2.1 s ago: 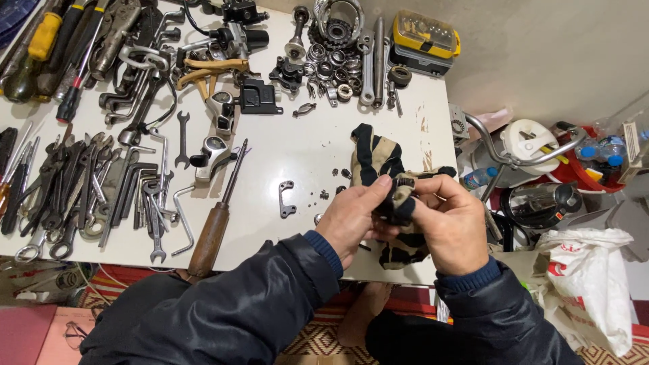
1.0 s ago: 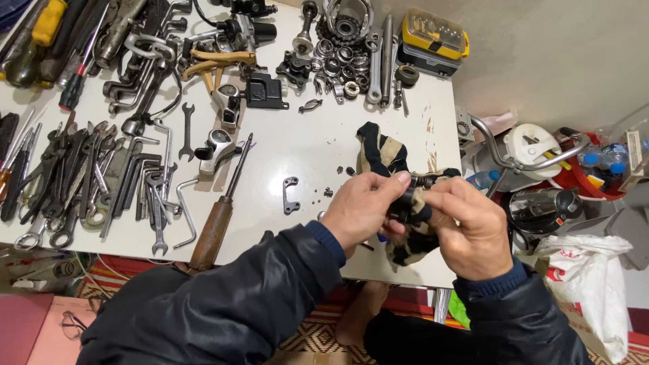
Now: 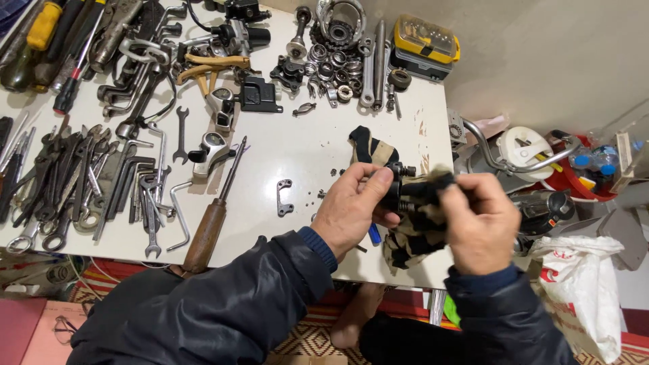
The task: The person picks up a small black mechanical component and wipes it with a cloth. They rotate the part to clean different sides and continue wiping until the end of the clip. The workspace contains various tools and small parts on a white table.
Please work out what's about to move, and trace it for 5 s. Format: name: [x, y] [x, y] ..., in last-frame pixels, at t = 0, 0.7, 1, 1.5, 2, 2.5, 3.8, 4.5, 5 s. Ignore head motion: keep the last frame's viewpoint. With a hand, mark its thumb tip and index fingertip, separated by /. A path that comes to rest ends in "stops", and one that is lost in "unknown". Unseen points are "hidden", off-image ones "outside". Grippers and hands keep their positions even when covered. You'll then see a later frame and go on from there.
black and beige striped cloth: [408, 203] [393, 203] [391, 201] [405, 203] [408, 193] [405, 193] [393, 209] [390, 207] [404, 201]
left hand: [387, 171]/[388, 178] [394, 176]/[394, 186] [391, 176]/[391, 181] [377, 170]/[387, 181] [372, 166]/[389, 178] [376, 169]/[389, 182] [402, 200]/[394, 172] [400, 201]/[393, 171] [379, 176]/[373, 159]
right hand: [438, 191]/[439, 186] [412, 195]/[419, 190] [408, 196]/[419, 190] [427, 184]/[441, 184] [417, 190]/[421, 182] [418, 188]/[422, 178] [410, 207]/[411, 196] [408, 209]/[407, 200] [447, 188]/[451, 180]

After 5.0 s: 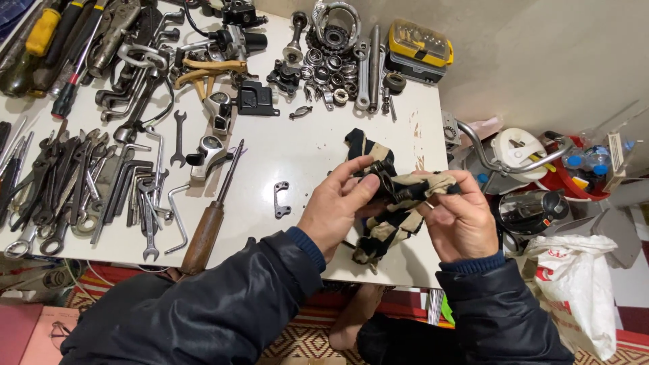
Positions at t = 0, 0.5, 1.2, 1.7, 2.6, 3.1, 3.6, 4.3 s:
small black brake caliper: [383, 182] [388, 189] [388, 199] [388, 185] [386, 189] [385, 187] [380, 190] [387, 200]
black and beige striped cloth: [399, 203] [397, 209] [391, 213] [391, 205] [385, 206] [383, 208] [380, 206] [379, 188]
left hand: [374, 178]/[368, 161] [379, 184]/[373, 168] [392, 193]/[386, 181] [376, 180]/[371, 181] [387, 199]/[381, 177] [389, 200]/[381, 176] [388, 198]/[379, 179] [382, 189]/[376, 180]
right hand: [440, 189]/[444, 181] [428, 191]/[433, 182] [415, 188]/[423, 185] [420, 189]/[429, 185] [405, 197]/[408, 188] [400, 202]/[406, 196] [405, 200]/[407, 191] [393, 197]/[401, 181]

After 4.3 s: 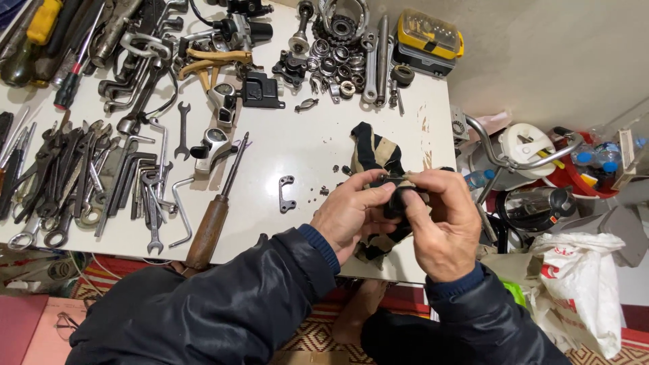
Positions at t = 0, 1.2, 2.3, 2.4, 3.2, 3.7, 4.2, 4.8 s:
small black brake caliper: [393, 195] [388, 199] [390, 202] [392, 199] [388, 206] [381, 202] [357, 180] [371, 209]
black and beige striped cloth: [385, 182] [387, 185] [386, 178] [387, 181] [381, 175] [383, 182] [400, 197] [385, 186]
left hand: [388, 183]/[381, 174] [385, 173]/[394, 181] [377, 172]/[378, 202] [378, 170]/[383, 201] [390, 179]/[388, 210] [378, 171]/[377, 185] [346, 154]/[361, 169] [373, 164]/[386, 183]
right hand: [400, 191]/[409, 176] [418, 189]/[423, 180] [417, 187]/[416, 181] [425, 184]/[425, 177] [406, 188]/[404, 181] [395, 198]/[396, 184] [471, 171]/[471, 168] [384, 213]/[399, 174]

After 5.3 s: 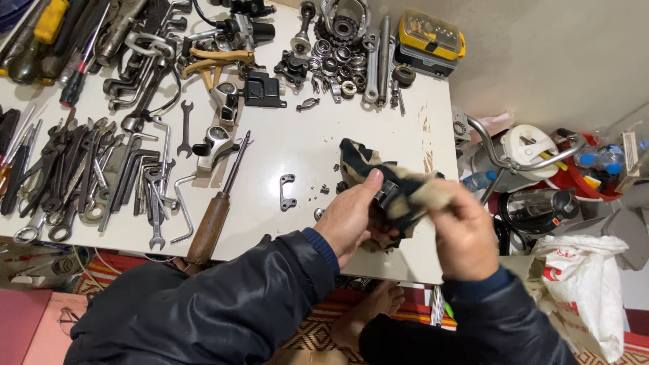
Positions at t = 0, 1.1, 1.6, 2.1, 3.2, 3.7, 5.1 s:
left hand: [382, 167]/[393, 192] [386, 163]/[400, 190] [381, 160]/[394, 192] [396, 170]/[399, 191] [384, 167]/[384, 173] [373, 168]/[381, 174] [374, 173]/[386, 190]
right hand: [413, 199]/[418, 183] [423, 204]/[431, 178] [424, 200]/[433, 175] [423, 200]/[434, 185] [398, 205]/[406, 188] [438, 183]/[442, 174] [414, 192]/[430, 176]

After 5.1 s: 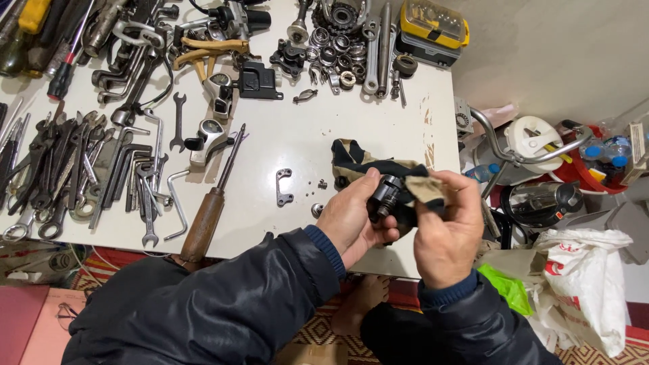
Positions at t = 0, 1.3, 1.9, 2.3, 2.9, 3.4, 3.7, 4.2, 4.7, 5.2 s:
small black brake caliper: [384, 197] [381, 194] [383, 192] [385, 199] [389, 220] [383, 210] [385, 215] [382, 214] [385, 222] [391, 211]
black and beige striped cloth: [404, 182] [398, 184] [395, 199] [403, 195] [394, 192] [398, 187] [393, 192] [397, 198] [394, 194] [399, 185]
left hand: [375, 168]/[387, 185] [373, 159]/[386, 188] [371, 159]/[380, 184] [379, 159]/[390, 184] [391, 176]/[389, 209] [385, 168]/[388, 197] [384, 166]/[386, 202] [382, 164]/[386, 201] [385, 174]/[387, 214] [400, 183]/[393, 202]
right hand: [417, 188]/[434, 172] [402, 199]/[417, 176] [396, 208]/[394, 196] [410, 204]/[417, 184] [401, 196]/[409, 175] [412, 202]/[419, 162] [402, 218]/[403, 178] [413, 212]/[413, 180] [404, 215]/[406, 184] [422, 201]/[427, 171]

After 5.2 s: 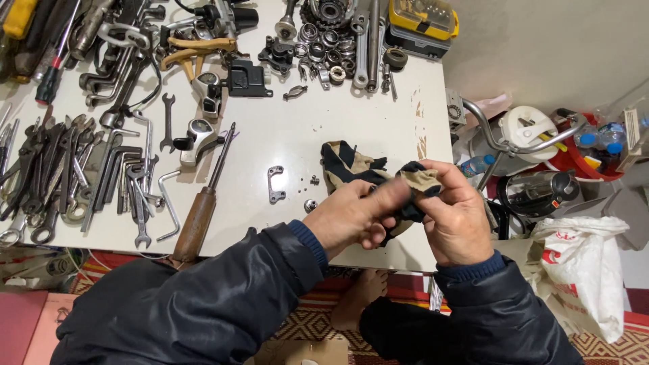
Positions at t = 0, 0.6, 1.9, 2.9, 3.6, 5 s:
small black brake caliper: [385, 206] [376, 190] [380, 187] [369, 181] [361, 182] [384, 191]
black and beige striped cloth: [393, 179] [406, 183] [391, 186] [396, 197] [405, 198] [408, 231]
left hand: [394, 177]/[388, 198] [397, 205]/[387, 201] [396, 182]/[397, 185] [390, 186]/[380, 171] [384, 189]/[373, 175] [395, 208]/[390, 179]
right hand: [417, 196]/[421, 165] [449, 173]/[447, 158] [396, 205]/[398, 189] [408, 228]/[407, 187] [450, 182]/[451, 175] [400, 220]/[411, 195]

